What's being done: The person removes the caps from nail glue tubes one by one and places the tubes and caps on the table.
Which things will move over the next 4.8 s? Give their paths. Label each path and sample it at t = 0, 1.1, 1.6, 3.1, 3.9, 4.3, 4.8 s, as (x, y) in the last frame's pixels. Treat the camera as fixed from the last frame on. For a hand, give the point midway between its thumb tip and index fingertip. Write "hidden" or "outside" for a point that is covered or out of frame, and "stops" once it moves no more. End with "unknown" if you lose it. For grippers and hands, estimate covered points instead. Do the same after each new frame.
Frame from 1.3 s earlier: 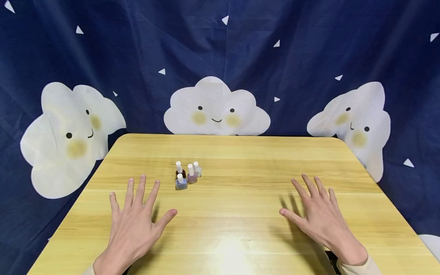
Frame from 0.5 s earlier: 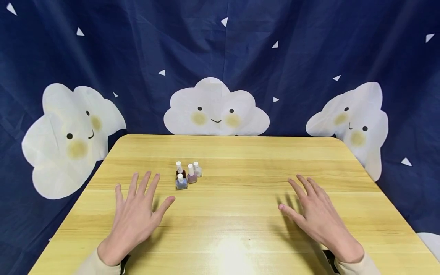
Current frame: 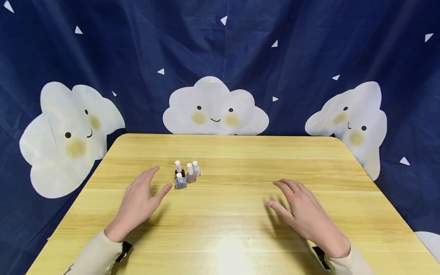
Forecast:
blue nail polish bottle with white cap: (180, 182) (181, 182) (181, 182) (215, 192) (234, 194) stops
left hand: (162, 176) (173, 183) (177, 185) (211, 193) (231, 197) stops
right hand: (271, 193) (252, 201) (239, 197) (235, 195) (231, 193) stops

